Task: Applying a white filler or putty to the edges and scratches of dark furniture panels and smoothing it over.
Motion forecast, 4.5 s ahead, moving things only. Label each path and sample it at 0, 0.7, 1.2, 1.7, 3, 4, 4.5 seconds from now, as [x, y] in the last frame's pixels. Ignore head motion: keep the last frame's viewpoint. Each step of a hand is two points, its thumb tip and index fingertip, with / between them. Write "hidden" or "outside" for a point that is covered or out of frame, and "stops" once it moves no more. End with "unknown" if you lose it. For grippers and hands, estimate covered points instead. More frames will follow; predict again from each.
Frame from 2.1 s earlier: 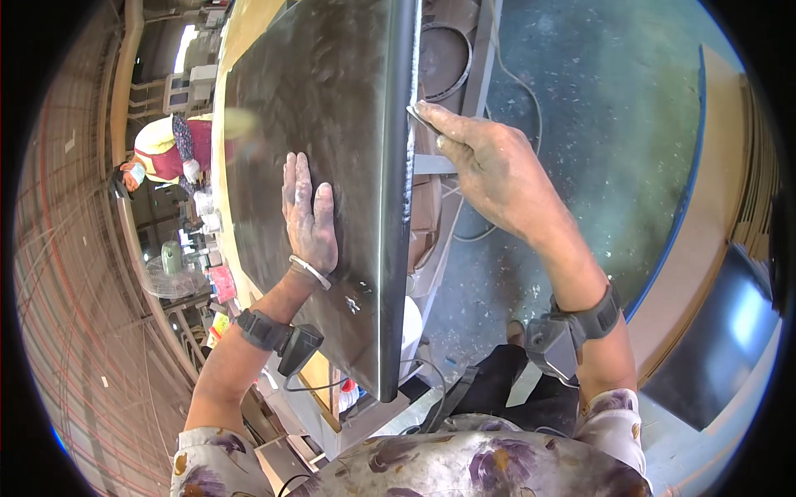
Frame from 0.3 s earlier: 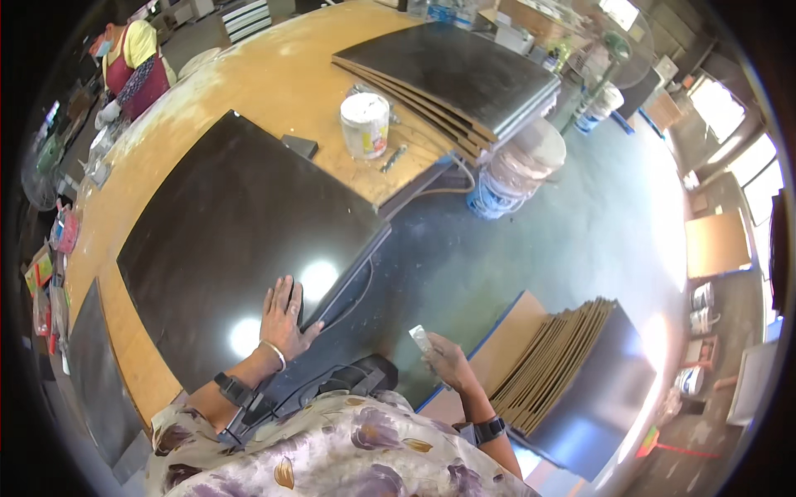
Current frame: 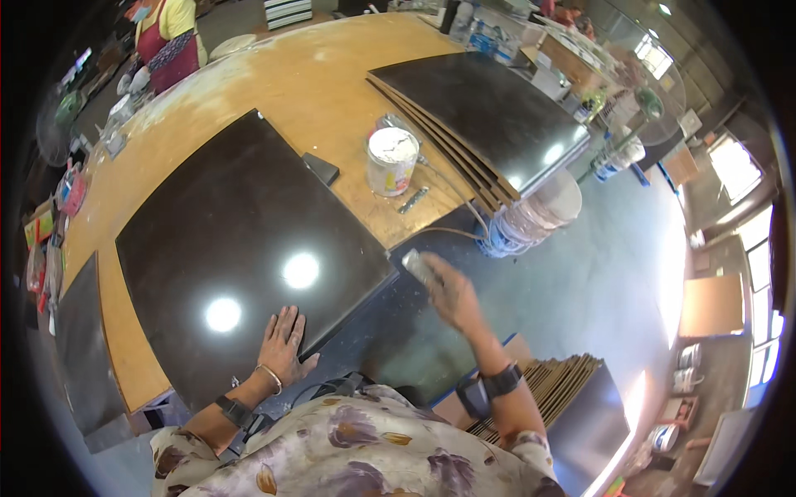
small metal putty knife: [420, 268] [380, 151] [377, 151] [381, 143] [291, 382] [290, 450] [293, 444]
left hand: [313, 357]/[299, 315] [326, 353]/[288, 319] [328, 354]/[286, 321] [331, 349]/[287, 319] [252, 417]/[221, 385] [230, 355]/[217, 323] [222, 338]/[206, 307]
right hand: [426, 275]/[424, 254] [392, 148]/[386, 149] [390, 152]/[376, 150] [382, 147]/[369, 144] [279, 378]/[276, 371] [285, 440]/[286, 432] [295, 437]/[291, 426]

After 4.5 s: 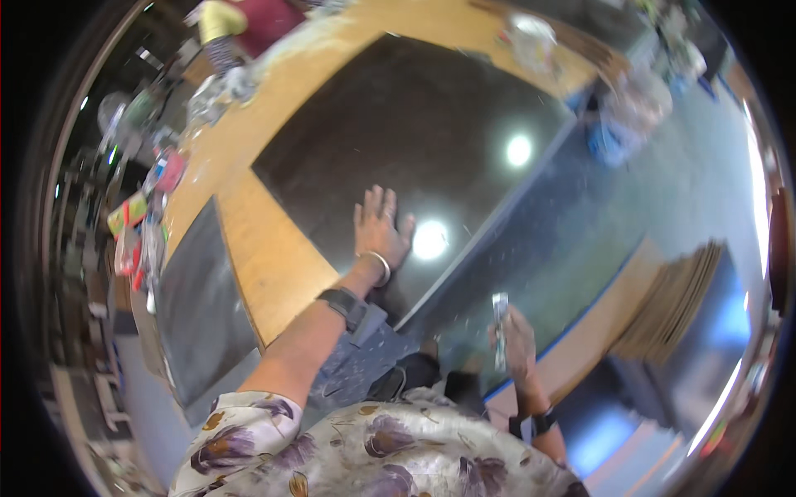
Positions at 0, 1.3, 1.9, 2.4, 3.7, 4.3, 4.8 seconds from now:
small metal putty knife: [500, 329] [479, 242] [481, 241] [516, 238] [499, 218] [448, 279] [535, 182]
left hand: [412, 218]/[390, 188] [389, 191]/[383, 164] [393, 192]/[385, 163] [396, 186]/[378, 161] [397, 192]/[386, 165] unknown
right hand: [506, 316]/[497, 309] [477, 258]/[486, 234] [481, 263]/[483, 237] [507, 261]/[513, 237] [500, 243]/[502, 216] [452, 307]/[451, 277] [536, 198]/[533, 182]

